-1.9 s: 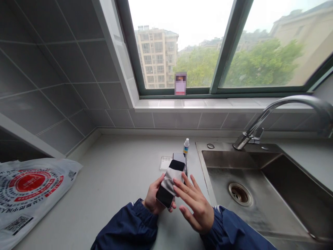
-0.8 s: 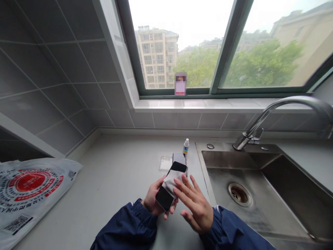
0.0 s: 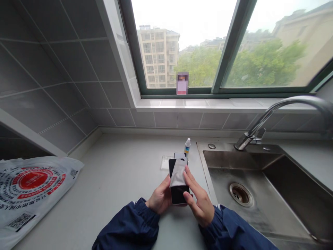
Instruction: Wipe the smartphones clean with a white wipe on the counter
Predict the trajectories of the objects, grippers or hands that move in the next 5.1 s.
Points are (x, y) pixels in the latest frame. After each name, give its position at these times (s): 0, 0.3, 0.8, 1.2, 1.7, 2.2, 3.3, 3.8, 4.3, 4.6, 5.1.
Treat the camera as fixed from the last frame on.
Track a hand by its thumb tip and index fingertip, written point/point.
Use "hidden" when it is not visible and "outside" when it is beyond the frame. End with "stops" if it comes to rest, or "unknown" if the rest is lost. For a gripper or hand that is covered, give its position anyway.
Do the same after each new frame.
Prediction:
lavender smartphone: (178, 181) (175, 176) (174, 176) (172, 180) (172, 181) (169, 178) (168, 184) (165, 179) (174, 196) stops
white wipe: (178, 174) (178, 176) (178, 180) (177, 184) (180, 180) (182, 191) (181, 203) (185, 206) (189, 173) (168, 193) (164, 204)
left hand: (169, 178)/(181, 174) (166, 175)/(174, 168) (167, 174)/(176, 168) (162, 174)/(174, 168) (168, 180)/(172, 168) (167, 182)/(168, 164) (171, 193)/(170, 171) (157, 167)/(172, 167) (164, 172)/(183, 172) (163, 171)/(180, 171) (162, 171)/(180, 171)
right hand: (185, 194)/(184, 173) (184, 194)/(183, 174) (184, 186)/(180, 179) (182, 189)/(176, 185) (185, 183)/(183, 187) (182, 185)/(179, 187) (178, 192)/(176, 203) (180, 188)/(176, 196) (188, 187)/(183, 177) (173, 215)/(169, 190) (171, 222)/(165, 198)

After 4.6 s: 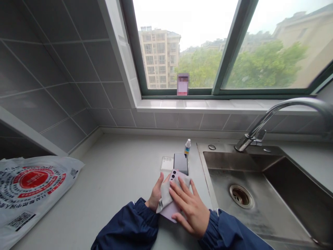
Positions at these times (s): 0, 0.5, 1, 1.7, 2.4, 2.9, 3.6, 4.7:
lavender smartphone: (174, 196) (175, 195) (174, 201) (169, 190) (162, 181) (163, 173) (164, 165) (165, 163)
white wipe: (169, 193) (164, 205) (170, 192) (173, 193) (181, 176) (178, 182) (176, 185) (186, 189)
left hand: (163, 172)/(180, 171) (162, 171)/(181, 171) (163, 174)/(182, 175) (157, 168)/(175, 167) (158, 167)/(170, 164) unknown
right hand: (173, 216)/(169, 190) (171, 222)/(165, 198) (173, 215)/(168, 191) (180, 202)/(174, 187) (192, 181)/(187, 177) (188, 185)/(183, 184) (187, 188)/(182, 187) (188, 181)/(187, 172)

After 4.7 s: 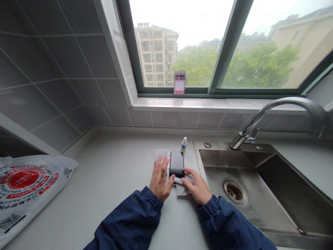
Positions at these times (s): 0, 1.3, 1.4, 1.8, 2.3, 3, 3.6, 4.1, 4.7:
large black smartphone: (177, 167) (178, 166) (177, 166) (171, 177) (167, 176) (171, 184) (171, 182) (170, 181) (167, 178)
white wipe: (182, 187) (180, 182) (180, 182) (174, 192) (184, 180) (190, 178) (190, 178) (187, 170) (187, 175)
right hand: (183, 179)/(183, 170) (180, 178)/(178, 176) (180, 178)/(179, 177) (176, 187)/(174, 186) (187, 173)/(188, 176) (190, 170)/(190, 169) (189, 171)/(189, 169) (186, 175)/(188, 167) (191, 169)/(189, 170)

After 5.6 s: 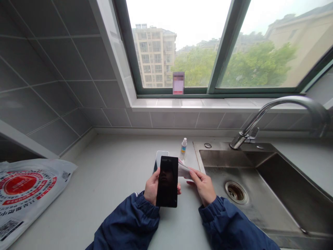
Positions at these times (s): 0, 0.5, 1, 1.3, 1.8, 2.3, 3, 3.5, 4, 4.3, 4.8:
large black smartphone: (168, 181) (168, 182) (167, 181) (167, 181) (172, 188) (173, 192) (173, 196) (173, 197) (172, 198) (173, 197) (173, 192)
white wipe: (185, 171) (187, 175) (188, 175) (191, 175) (198, 162) (175, 171) (177, 169) (178, 168) (179, 172) (181, 173) (172, 179)
left hand: (161, 168)/(178, 174) (161, 167)/(179, 176) (160, 167)/(178, 171) (160, 167)/(178, 169) (166, 170)/(184, 175) (169, 172)/(185, 175) (171, 172)/(187, 177) (169, 172)/(189, 180) (169, 173)/(190, 189) (169, 171)/(188, 183) (163, 168)/(186, 178)
right hand: (190, 171)/(186, 168) (189, 173)/(188, 168) (194, 170)/(195, 171) (198, 169)/(199, 173) (196, 173)/(197, 173) (179, 199)/(173, 178) (179, 199)/(174, 178) (181, 195)/(176, 176) (180, 194)/(176, 175) (176, 204)/(172, 180) (171, 223)/(164, 194)

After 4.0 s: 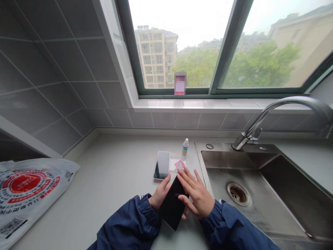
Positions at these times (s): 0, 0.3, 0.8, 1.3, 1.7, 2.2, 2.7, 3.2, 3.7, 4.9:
large black smartphone: (174, 199) (175, 198) (174, 193) (175, 198) (175, 200) (175, 197) (172, 190) (171, 185) (174, 194) (175, 195)
white wipe: (181, 172) (183, 174) (173, 180) (182, 174) (183, 173) (183, 173) (175, 176) (173, 184) (180, 172) (182, 172)
left hand: (171, 174)/(192, 190) (170, 171)/(190, 184) (165, 169)/(188, 179) (169, 172)/(189, 180) (170, 173)/(192, 186) (169, 172)/(187, 173) (164, 168)/(181, 168) (162, 167)/(182, 173) (165, 170)/(185, 174) (167, 173)/(187, 175)
right hand: (181, 195)/(178, 175) (178, 205)/(174, 181) (173, 224)/(166, 194) (178, 201)/(175, 179) (183, 192)/(180, 173) (184, 190)/(181, 172) (180, 207)/(174, 186) (180, 215)/(172, 196) (184, 191)/(181, 173) (182, 192)/(181, 172)

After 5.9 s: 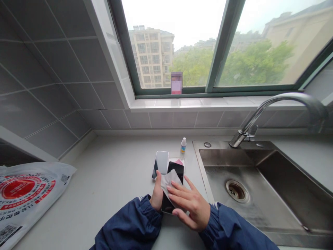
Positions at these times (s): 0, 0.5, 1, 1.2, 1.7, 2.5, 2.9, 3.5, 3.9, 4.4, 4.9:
large black smartphone: (173, 188) (175, 195) (175, 195) (176, 195) (178, 197) (178, 202) (178, 198) (176, 198) (176, 195) (176, 193) (178, 190)
white wipe: (171, 183) (177, 168) (178, 168) (178, 169) (182, 175) (185, 180) (188, 178) (186, 180) (189, 176) (185, 176) (178, 179)
left hand: (160, 170)/(181, 174) (165, 173)/(184, 174) (166, 173)/(186, 175) (166, 172)/(186, 174) (168, 175)/(190, 179) (171, 176)/(194, 193) (169, 174)/(191, 187) (169, 173)/(192, 190) (174, 179)/(190, 197) (173, 176)/(195, 197) (172, 176)/(192, 187)
right hand: (175, 211)/(167, 196) (180, 192)/(175, 175) (181, 189)/(177, 173) (182, 189)/(177, 173) (187, 184)/(181, 171) (188, 175)/(183, 169) (189, 172)/(186, 171) (188, 173)/(183, 171) (191, 172)/(190, 172) (189, 173)/(186, 167) (181, 192)/(174, 177)

